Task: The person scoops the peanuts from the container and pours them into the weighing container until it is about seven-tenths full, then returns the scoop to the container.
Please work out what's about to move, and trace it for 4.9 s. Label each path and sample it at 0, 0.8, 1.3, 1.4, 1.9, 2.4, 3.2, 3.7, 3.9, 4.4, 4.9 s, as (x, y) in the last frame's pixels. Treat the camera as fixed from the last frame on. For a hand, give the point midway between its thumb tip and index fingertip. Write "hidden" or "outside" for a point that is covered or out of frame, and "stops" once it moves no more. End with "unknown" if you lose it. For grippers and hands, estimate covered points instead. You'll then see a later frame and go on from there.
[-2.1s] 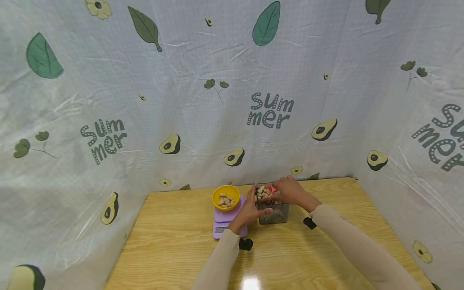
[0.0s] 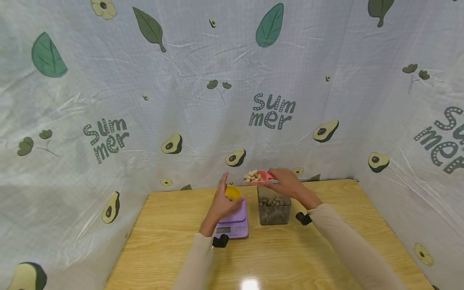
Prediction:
pink plastic scoop: (259, 177) (239, 186) (237, 188) (237, 188) (238, 181) (258, 179) (278, 192) (279, 195) (279, 195) (276, 195) (274, 195)
left hand: (233, 184) (220, 198) (220, 199) (220, 199) (220, 199) (225, 189) (261, 192) stops
right hand: (262, 183) (242, 189) (239, 191) (238, 189) (243, 185) (263, 185) (283, 195) (280, 195) (280, 194) (276, 195) (274, 194)

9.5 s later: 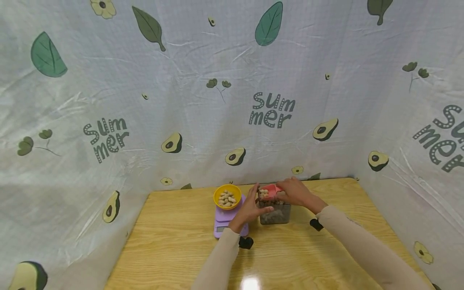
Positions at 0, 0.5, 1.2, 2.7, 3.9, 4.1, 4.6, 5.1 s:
pink plastic scoop: (270, 192) (273, 189) (268, 177) (235, 187) (266, 177) (273, 179) (279, 191) (280, 197)
left hand: (263, 194) (262, 194) (237, 185) (220, 198) (227, 185) (238, 186) (260, 192) (262, 195)
right hand: (273, 194) (275, 193) (273, 183) (235, 188) (272, 183) (278, 184) (283, 193) (280, 197)

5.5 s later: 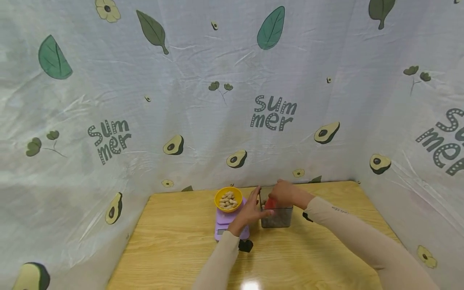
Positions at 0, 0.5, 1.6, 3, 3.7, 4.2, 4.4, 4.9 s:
pink plastic scoop: (271, 204) (271, 198) (274, 193) (257, 182) (240, 189) (239, 189) (242, 184) (265, 183)
left hand: (264, 197) (264, 197) (264, 197) (232, 186) (221, 199) stops
right hand: (272, 203) (273, 201) (276, 196) (263, 187) (243, 192) (241, 189) (245, 187) (269, 189)

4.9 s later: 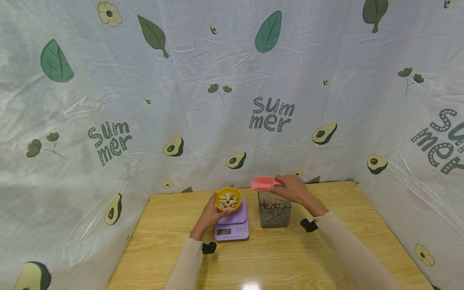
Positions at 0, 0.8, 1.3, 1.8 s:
pink plastic scoop: (264, 184) (276, 194) (274, 200) (276, 201)
left hand: (220, 201) (228, 199) (236, 203) (236, 204)
right hand: (268, 189) (279, 196) (276, 200) (275, 197)

